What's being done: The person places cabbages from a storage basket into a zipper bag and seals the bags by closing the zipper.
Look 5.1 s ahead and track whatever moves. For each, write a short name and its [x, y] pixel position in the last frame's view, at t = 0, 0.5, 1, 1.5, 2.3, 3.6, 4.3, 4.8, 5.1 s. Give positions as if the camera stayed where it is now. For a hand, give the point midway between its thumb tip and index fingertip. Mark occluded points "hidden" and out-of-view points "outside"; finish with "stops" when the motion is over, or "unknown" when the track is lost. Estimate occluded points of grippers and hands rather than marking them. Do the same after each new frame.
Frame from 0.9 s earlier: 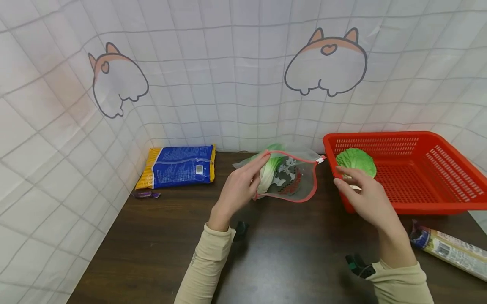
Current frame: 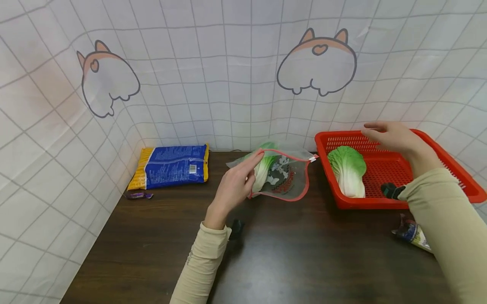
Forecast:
green and white napa cabbage: [348, 171] [348, 171] [348, 171] [353, 168] [351, 169] [358, 145] [354, 142] [353, 138] [350, 141]
right hand: [356, 129] [350, 146] [344, 163] [347, 162] [352, 171] [365, 146] [360, 151] [361, 157] [362, 163]

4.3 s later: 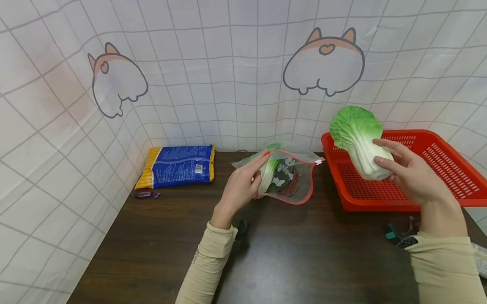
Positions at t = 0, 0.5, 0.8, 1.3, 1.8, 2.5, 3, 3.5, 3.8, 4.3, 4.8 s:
clear zipper bag with red seal: [281, 172] [281, 172] [280, 172] [280, 172] [273, 173] [277, 159] [278, 166] stops
green and white napa cabbage: [361, 143] [360, 140] [356, 143] [345, 153] [320, 169] [302, 184] [303, 178] [302, 175] [298, 174] [295, 174] [292, 172]
right hand: [368, 152] [369, 158] [370, 165] [363, 176] [344, 188] [330, 199] [315, 187] [311, 178] [304, 180] [306, 180] [301, 178]

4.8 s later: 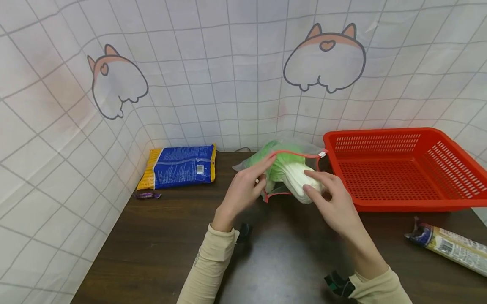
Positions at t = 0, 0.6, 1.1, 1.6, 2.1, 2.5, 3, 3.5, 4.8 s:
clear zipper bag with red seal: [280, 165] [280, 165] [276, 161] [275, 165] [275, 166] [274, 167] [275, 167] [275, 165] [280, 152]
green and white napa cabbage: [293, 172] [292, 172] [289, 163] [283, 172] [283, 172] [283, 172] [283, 172] [280, 168] [279, 149]
left hand: [268, 165] [264, 163] [271, 165] [259, 157] [259, 157] [259, 157] [257, 157] [254, 155] [252, 172]
right hand: [302, 179] [300, 183] [289, 178] [310, 166] [302, 163] [295, 167] [298, 163] [304, 144] [309, 110]

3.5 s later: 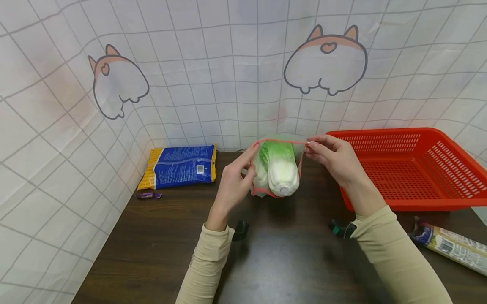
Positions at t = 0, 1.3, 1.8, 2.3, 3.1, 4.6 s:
clear zipper bag with red seal: [276, 165] [281, 152] [277, 148] [290, 155] [290, 143] [287, 165]
green and white napa cabbage: [281, 168] [280, 149] [276, 136] [301, 150] [303, 143] [305, 168]
green and white napa cabbage: [262, 171] [271, 172] [257, 164] [275, 172] [271, 155] [278, 180]
left hand: [255, 155] [253, 172] [238, 130] [236, 134] [235, 120] [236, 130]
right hand: [304, 144] [310, 110] [324, 114] [333, 115] unknown

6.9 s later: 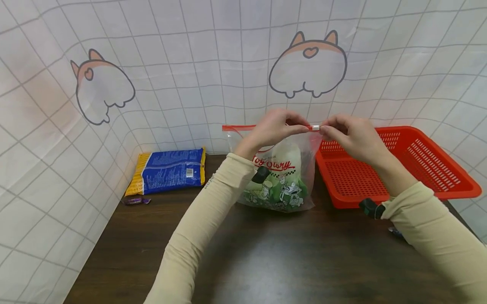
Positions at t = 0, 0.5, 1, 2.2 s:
left hand: [306, 131] [313, 131] [299, 135] [245, 135]
right hand: [317, 133] [316, 133] [322, 137] [334, 139]

